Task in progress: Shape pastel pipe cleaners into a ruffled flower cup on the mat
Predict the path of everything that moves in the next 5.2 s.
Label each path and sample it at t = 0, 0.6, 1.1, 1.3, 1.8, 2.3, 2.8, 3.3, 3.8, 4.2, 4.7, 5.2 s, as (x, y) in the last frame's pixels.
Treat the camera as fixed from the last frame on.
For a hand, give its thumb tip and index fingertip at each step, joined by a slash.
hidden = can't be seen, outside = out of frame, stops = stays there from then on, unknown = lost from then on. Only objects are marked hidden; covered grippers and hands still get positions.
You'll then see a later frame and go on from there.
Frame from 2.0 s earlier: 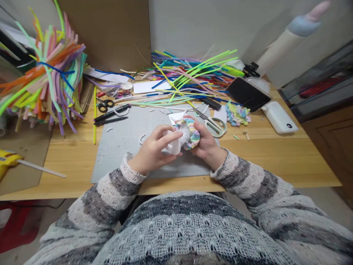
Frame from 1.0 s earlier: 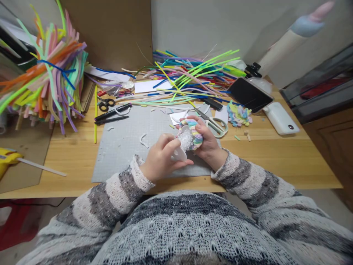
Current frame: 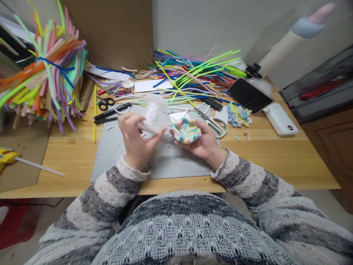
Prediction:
pastel pipe cleaner flower cup: (186, 130) (181, 137) (181, 136) (181, 136) (182, 136) (179, 133) (177, 133) (180, 140) (180, 141) (179, 143) (178, 146) (178, 135)
white plastic thread spool: (154, 116) (146, 111) stops
left hand: (166, 130)/(147, 119) (173, 129)/(170, 122) (172, 126)/(171, 130) (174, 128)/(171, 130) (175, 129)/(171, 128) (171, 127)/(170, 129) (166, 126)/(167, 129) (177, 133)/(179, 129) (174, 135)/(178, 131) (173, 135)/(180, 131) (174, 133)/(174, 131) (167, 118)/(173, 118)
right hand: (194, 121)/(182, 121) (190, 129)/(185, 119) (182, 135)/(178, 123) (183, 134)/(179, 122) (189, 126)/(181, 122) (181, 135)/(179, 123) (179, 138)/(179, 124) (182, 132)/(181, 124) (183, 133)/(187, 137) (183, 134)/(186, 137) (179, 136)/(182, 140) (186, 126)/(186, 126)

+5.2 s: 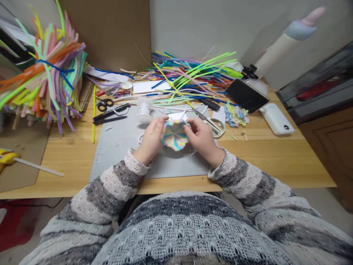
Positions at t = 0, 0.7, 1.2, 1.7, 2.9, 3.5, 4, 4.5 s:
pastel pipe cleaner flower cup: (175, 135) (170, 129) (175, 140) (174, 142) (173, 138) stops
left hand: (164, 118)/(171, 119) (161, 115)/(178, 120) (172, 153)/(171, 151) (174, 156)/(169, 156) (173, 152)/(170, 153) (174, 154)/(173, 152) (177, 154)/(175, 154) (173, 154)/(171, 151)
right hand: (184, 127)/(183, 127) (176, 143)/(174, 138) (180, 152)/(179, 148) (179, 152)/(179, 153) (176, 152)/(175, 153) stops

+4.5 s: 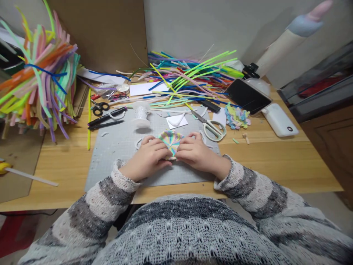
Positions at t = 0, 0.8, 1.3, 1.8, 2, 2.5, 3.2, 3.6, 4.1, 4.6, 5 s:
left hand: (172, 161)/(170, 158) (169, 157)/(167, 157) (174, 160)/(170, 160) (173, 167)/(172, 158) (171, 159)/(170, 157) (176, 166)/(172, 158) (173, 157)/(171, 160) (171, 162)/(171, 155) (168, 158)/(169, 158) (175, 165)/(176, 145) (169, 148)/(164, 123)
right hand: (176, 157)/(177, 159) (175, 161)/(174, 156) (176, 157)/(176, 159) (177, 156)/(176, 157) (175, 159)/(173, 156) (176, 156)/(176, 158) (177, 156)/(174, 160) (181, 154)/(178, 158) (175, 158)/(173, 158) (178, 156)/(175, 157) (186, 136)/(177, 136)

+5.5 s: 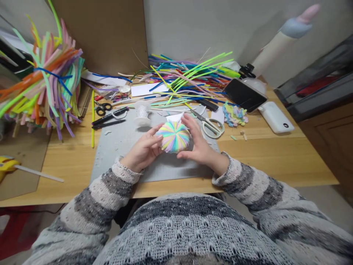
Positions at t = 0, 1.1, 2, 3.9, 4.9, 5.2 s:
pastel pipe cleaner flower cup: (174, 136) (186, 116) (173, 130) (168, 135) stops
left hand: (164, 136)/(166, 123) (135, 117)/(192, 111) (165, 126)/(164, 124) (168, 132)/(167, 126) (169, 134)/(168, 125) (171, 137)/(168, 128)
right hand: (176, 158)/(180, 120) (185, 143)/(176, 79) (173, 130)/(171, 125) unknown

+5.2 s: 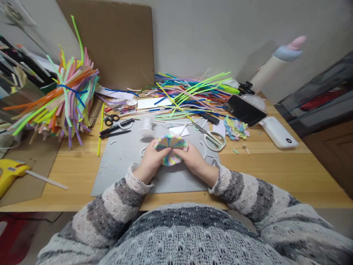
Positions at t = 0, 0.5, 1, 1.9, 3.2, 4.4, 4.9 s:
pastel pipe cleaner flower cup: (171, 149) (172, 151) (172, 149) (174, 153) (175, 158) stops
left hand: (174, 148)/(171, 140) (173, 150)/(172, 143) (173, 148)/(170, 140) (167, 145)/(169, 148) (170, 147)/(173, 147) (167, 146)/(170, 139) (167, 145)/(171, 142)

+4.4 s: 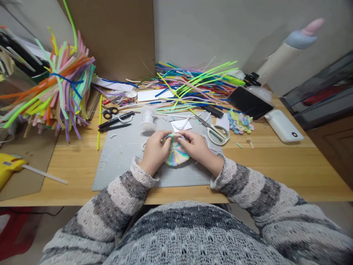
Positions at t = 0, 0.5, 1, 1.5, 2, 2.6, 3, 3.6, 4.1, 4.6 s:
pastel pipe cleaner flower cup: (176, 150) (176, 151) (177, 151) (177, 153) (177, 157) (177, 157) (175, 146) (176, 145) (181, 139) (177, 132)
left hand: (169, 140)/(172, 132) (169, 139)/(173, 136) (172, 139)/(175, 138) (172, 141)/(175, 136) (174, 142)/(177, 140) (173, 141)/(175, 142) (168, 141)/(171, 134) (173, 143)/(171, 141) (160, 125)/(179, 129) (171, 133)/(173, 124)
right hand: (178, 140)/(174, 136) (178, 140)/(174, 135) (179, 139)/(173, 137) (178, 140)/(176, 139) (178, 143)/(174, 141) (178, 142)/(175, 140) (178, 142)/(176, 134) (177, 145)/(174, 139) (188, 142)/(183, 134) (179, 146)/(188, 118)

